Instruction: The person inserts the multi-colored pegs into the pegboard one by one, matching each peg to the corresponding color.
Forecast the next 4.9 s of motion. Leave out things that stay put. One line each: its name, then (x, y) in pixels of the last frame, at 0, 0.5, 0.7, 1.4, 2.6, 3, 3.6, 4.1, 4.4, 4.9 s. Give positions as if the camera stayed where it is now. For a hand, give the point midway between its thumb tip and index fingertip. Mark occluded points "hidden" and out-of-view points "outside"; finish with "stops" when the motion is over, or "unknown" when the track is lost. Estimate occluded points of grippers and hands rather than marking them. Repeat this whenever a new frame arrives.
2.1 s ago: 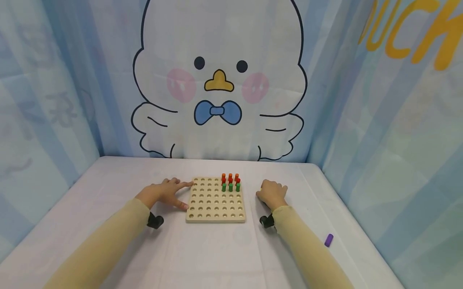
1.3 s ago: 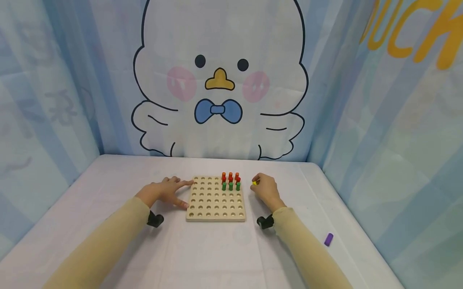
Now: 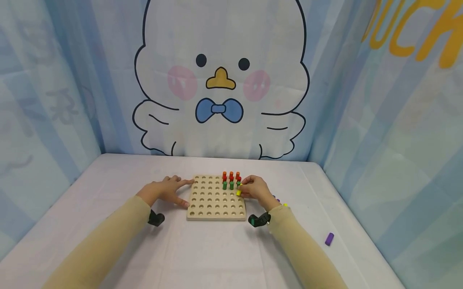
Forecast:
yellow peg: hidden hidden hidden hidden (277, 213) (274, 212) (258, 200) (243, 193) (236, 191) (233, 193)
right hand: (241, 186) (241, 186) (239, 187) (242, 191) (279, 216) (277, 212) (263, 200) (247, 191) (241, 187) (237, 188)

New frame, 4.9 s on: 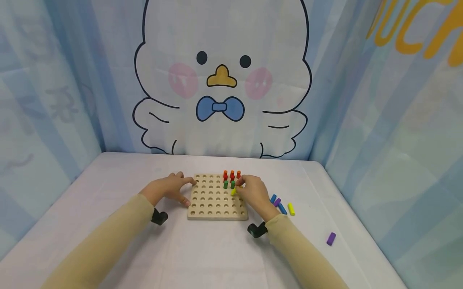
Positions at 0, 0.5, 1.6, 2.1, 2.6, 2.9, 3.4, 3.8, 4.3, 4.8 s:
yellow peg: (292, 209) (292, 209) (292, 209) hidden hidden hidden hidden hidden (256, 186) (233, 182)
right hand: (238, 187) (237, 187) (248, 186) (271, 190) (288, 204) (293, 205) (287, 196) (278, 191) (257, 181) (236, 178)

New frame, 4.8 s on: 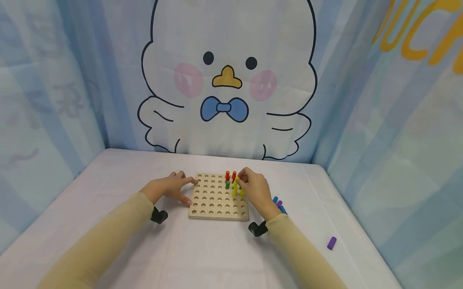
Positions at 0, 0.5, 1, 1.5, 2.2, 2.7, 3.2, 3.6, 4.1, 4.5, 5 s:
yellow peg: (236, 183) (228, 189) stops
purple peg: (283, 228) (283, 228) (283, 228) (283, 228) (283, 228) (283, 228) (283, 228) (283, 229) (275, 228) (269, 221) (265, 219)
right hand: (239, 178) (232, 183) (231, 187) (239, 177) (241, 179) (258, 196) (282, 230) (284, 233) (278, 231) (271, 223) (264, 217)

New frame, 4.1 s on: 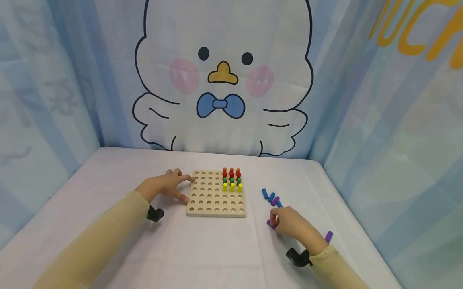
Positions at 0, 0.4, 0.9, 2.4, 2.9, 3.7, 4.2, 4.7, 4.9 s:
purple peg: (271, 224) (265, 218) (262, 215) (235, 195) (238, 195) stops
right hand: (275, 227) (268, 219) (260, 213) (239, 189) (242, 189) (240, 191) (240, 189) (265, 200) (281, 205)

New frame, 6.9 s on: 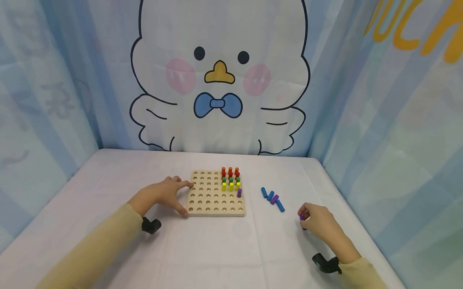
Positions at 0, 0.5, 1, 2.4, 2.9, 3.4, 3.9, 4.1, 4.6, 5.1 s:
purple peg: (302, 223) (274, 210) (239, 192) (233, 193) stops
purple peg: (274, 199) (274, 199) (274, 199) (274, 199) (274, 199) hidden hidden hidden hidden (260, 184)
right hand: (300, 219) (274, 203) (245, 189) (234, 190) (236, 191) (257, 192) (270, 196) (271, 195) (269, 191) (259, 186)

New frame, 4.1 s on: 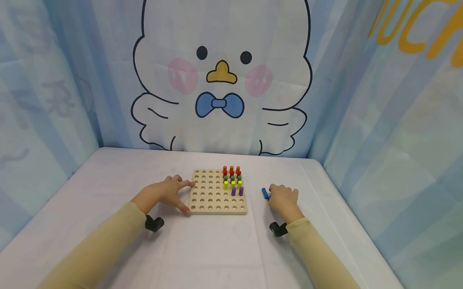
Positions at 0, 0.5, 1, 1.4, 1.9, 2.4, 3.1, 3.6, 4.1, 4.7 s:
purple peg: hidden hidden (262, 183) (248, 179) (232, 183) (229, 190) stops
right hand: (272, 195) (270, 190) (260, 186) (248, 179) (236, 181) (232, 185) (229, 187) (227, 190) (239, 187) (273, 193)

